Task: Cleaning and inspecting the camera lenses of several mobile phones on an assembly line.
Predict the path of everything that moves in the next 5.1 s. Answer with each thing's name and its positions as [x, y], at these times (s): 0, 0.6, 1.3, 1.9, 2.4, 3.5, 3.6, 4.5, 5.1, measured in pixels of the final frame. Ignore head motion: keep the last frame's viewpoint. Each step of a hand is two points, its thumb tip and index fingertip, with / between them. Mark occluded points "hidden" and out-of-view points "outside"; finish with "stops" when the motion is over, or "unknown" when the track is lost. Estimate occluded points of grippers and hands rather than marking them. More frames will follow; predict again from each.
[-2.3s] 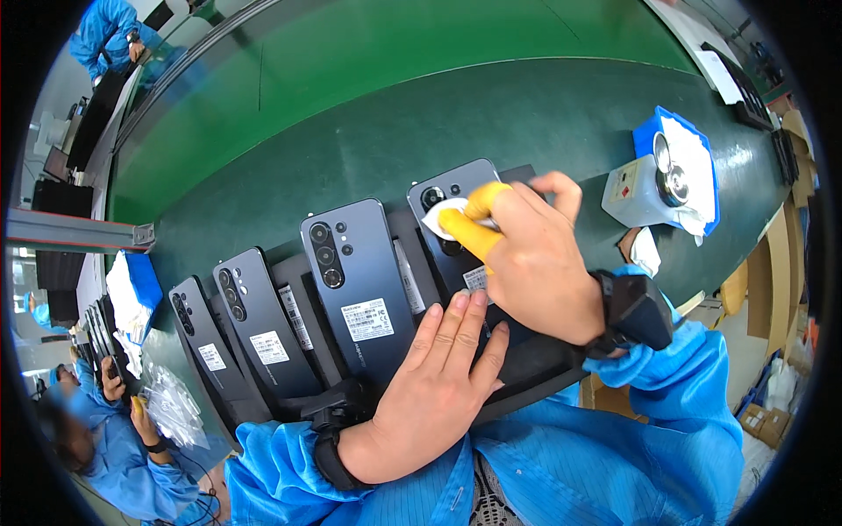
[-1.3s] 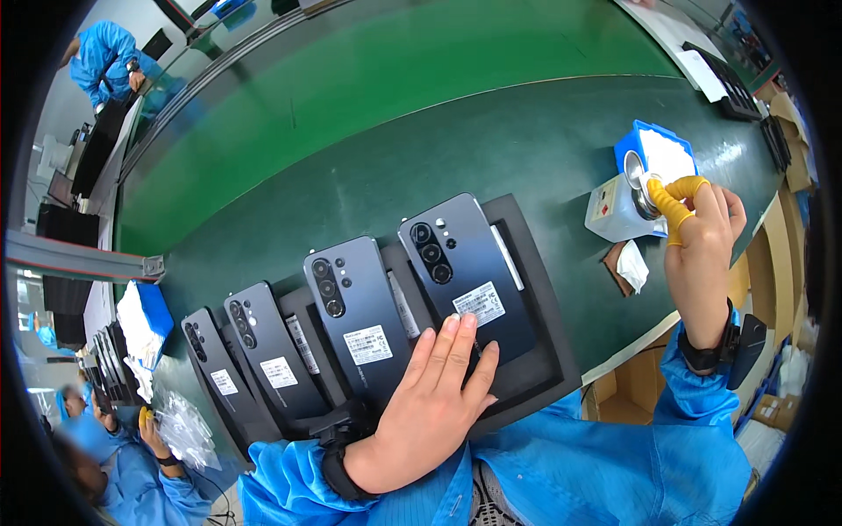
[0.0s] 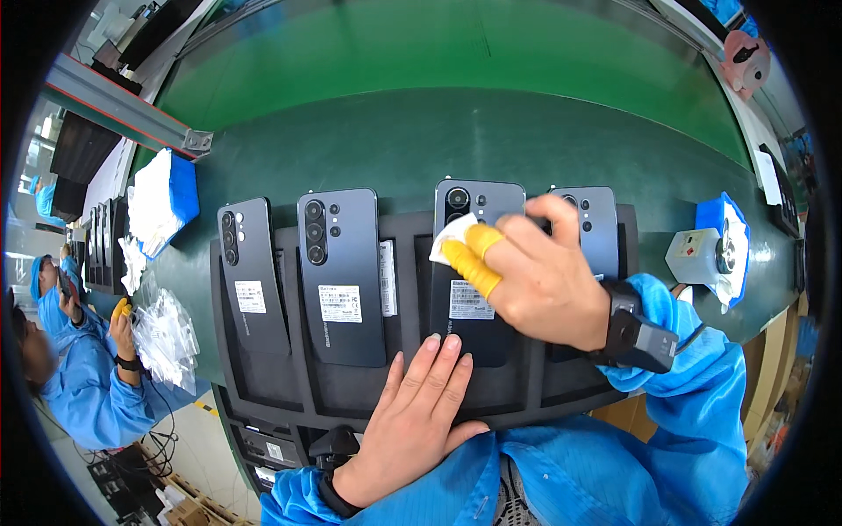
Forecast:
white cleaning wipe: [450, 238] [464, 170] [439, 213] [476, 258] [449, 217] [469, 150] [439, 185] [447, 208] [505, 200]
right hand: [483, 277]/[476, 261] [494, 202]/[489, 197] [474, 247]/[464, 234] [525, 266]/[484, 254] [485, 245]/[478, 234] [498, 176]/[496, 169] [468, 209]/[470, 200] [485, 207]/[452, 211] [552, 214]/[511, 199]

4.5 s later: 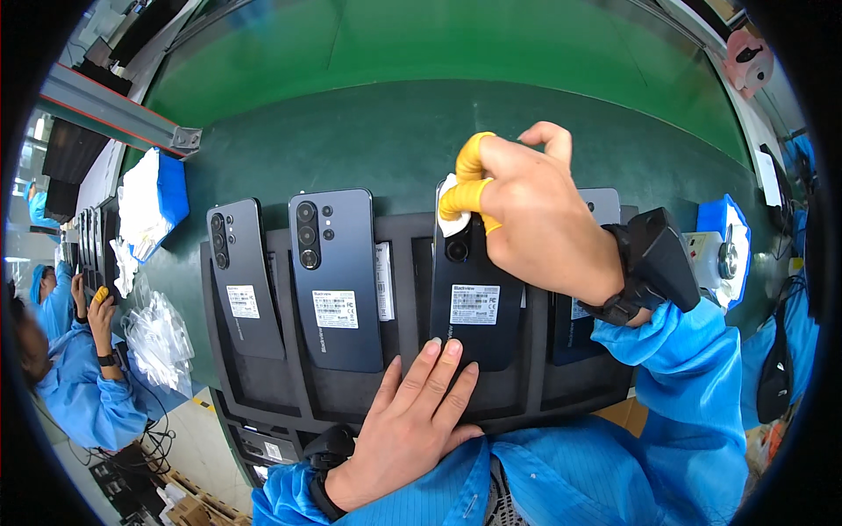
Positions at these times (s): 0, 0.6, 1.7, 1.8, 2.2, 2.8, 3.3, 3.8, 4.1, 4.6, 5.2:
white cleaning wipe: [450, 208] [510, 201] [522, 293] [514, 309] [487, 385] [505, 385] [511, 387] [528, 387] [496, 400] [669, 305] [734, 246]
right hand: [489, 208]/[455, 211] [559, 216]/[517, 200] [546, 295]/[517, 277] [542, 321]/[515, 302] [501, 411]/[501, 397] [512, 409]/[514, 389] [569, 353]/[539, 344] [537, 391]/[525, 366] [522, 417]/[512, 385] [662, 338]/[674, 321] [736, 271]/[736, 249]

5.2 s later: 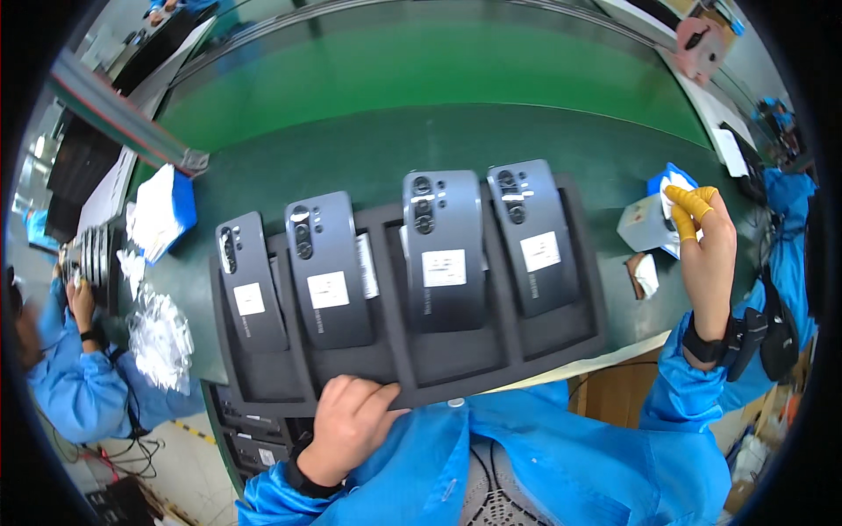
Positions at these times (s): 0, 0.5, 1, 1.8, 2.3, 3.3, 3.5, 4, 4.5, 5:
white cleaning wipe: [671, 195] [415, 226] [441, 235] [308, 250] [305, 231] [325, 223] [303, 205] [322, 212] [328, 228] [287, 188]
left hand: [401, 414]/[393, 392] [458, 405]/[442, 352] unknown
right hand: [680, 217]/[673, 197] [448, 236]/[422, 227] [476, 248]/[448, 235] [341, 255]/[323, 247] [336, 247]/[316, 239] [352, 225]/[331, 223] [331, 221]/[325, 216] [343, 247]/[332, 235] [358, 220]/[324, 223] [307, 194]/[293, 188]

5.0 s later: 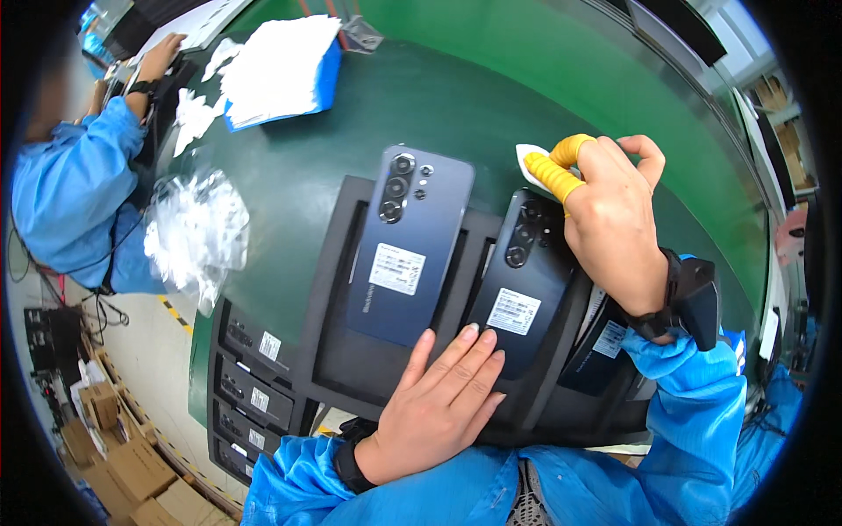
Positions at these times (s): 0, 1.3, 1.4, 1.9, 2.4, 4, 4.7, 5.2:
white cleaning wipe: [530, 163] [420, 188] [437, 164] [393, 206] [395, 161] [475, 173] [468, 218] [540, 369]
left hand: [490, 400]/[496, 358] [436, 369]/[418, 317] unknown
right hand: [552, 189]/[539, 169] [454, 213]/[429, 193] [467, 194]/[442, 173] [435, 218]/[401, 207] [434, 181]/[427, 180] [513, 196]/[483, 183] [505, 243]/[476, 209] [566, 387]/[545, 370]

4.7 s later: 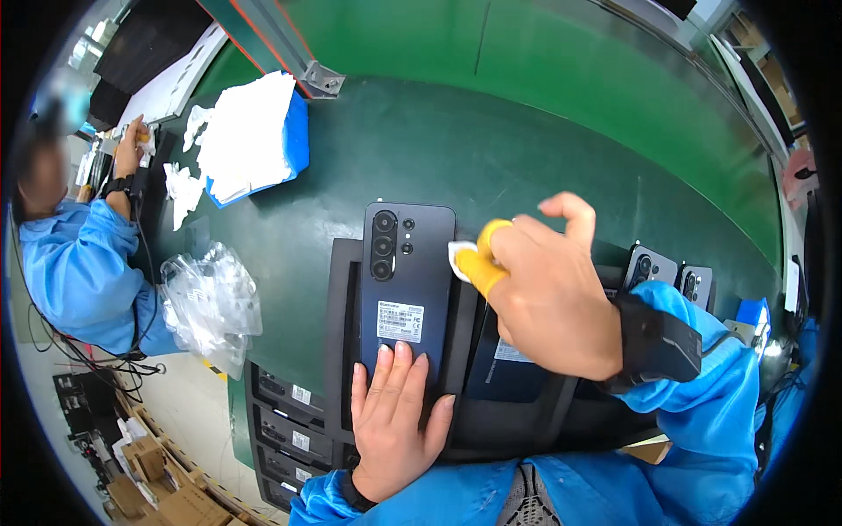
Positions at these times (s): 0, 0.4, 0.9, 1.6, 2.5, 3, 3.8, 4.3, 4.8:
white cleaning wipe: [460, 259] [556, 387] [542, 387] [535, 390] [544, 387] [556, 381] [557, 424] [598, 368] [596, 375]
dark blue smartphone: [405, 297] [405, 297] [421, 288] [422, 349] [496, 381] [478, 354] [435, 266] [399, 246] [424, 268]
dark blue smartphone: [509, 345] [509, 345] [509, 345] [509, 345] [509, 345] [509, 345] [509, 345] [509, 345] [534, 298]
left hand: [441, 401]/[419, 360] [384, 359]/[339, 300] [372, 339]/[385, 311] [396, 384]/[408, 353] [438, 426]/[493, 399] [487, 399]/[494, 347] [446, 340]/[446, 291] [374, 300]/[372, 279] [495, 295]/[460, 260]
right hand: [502, 276]/[467, 250] [584, 399]/[560, 388] [564, 403]/[550, 392] [558, 405]/[542, 394] [567, 397]/[549, 390] [577, 393]/[561, 383] [577, 433]/[566, 432] [608, 384]/[604, 371] [607, 390]/[602, 377]

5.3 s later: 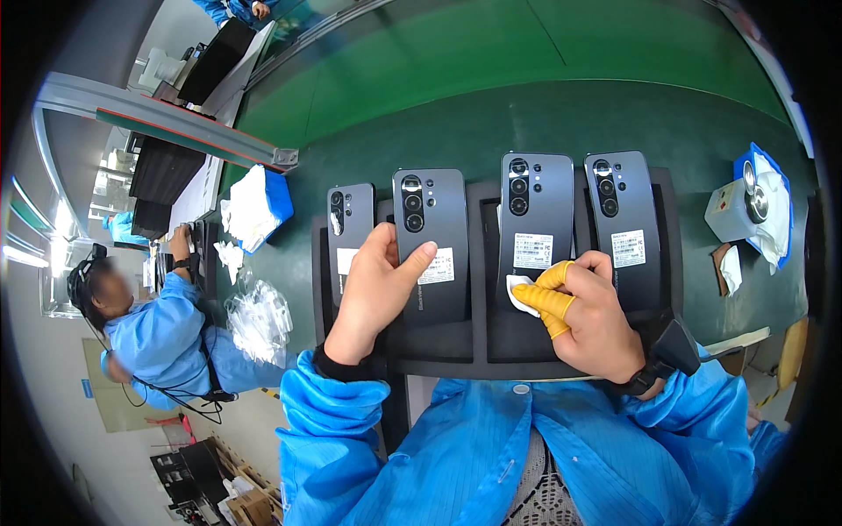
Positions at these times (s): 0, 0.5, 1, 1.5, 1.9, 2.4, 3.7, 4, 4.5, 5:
white cleaning wipe: [520, 293] [524, 284] [495, 329] [500, 332] [508, 349] [525, 337] [503, 297] [491, 356] [555, 323] [552, 325]
dark blue smartphone: [433, 245] [435, 351] [445, 372] [444, 371] [443, 371] [427, 358] [448, 294] [438, 260] [425, 233] [424, 222]
left hand: [425, 248]/[416, 244] [417, 358]/[422, 324] [430, 382]/[431, 349] [427, 380]/[428, 346] [423, 376]/[424, 343] [411, 369]/[408, 321] [402, 289]/[428, 279] [403, 258]/[424, 240] [406, 239]/[394, 214] [511, 230]/[496, 229]
right hand: [548, 315]/[527, 295] [551, 301]/[525, 285] [521, 347]/[500, 329] [522, 347]/[513, 332] [529, 362]/[520, 353] [548, 350]/[542, 337] [543, 326]/[516, 296] [519, 378]/[502, 365] [579, 342]/[562, 321] [573, 345]/[557, 328]

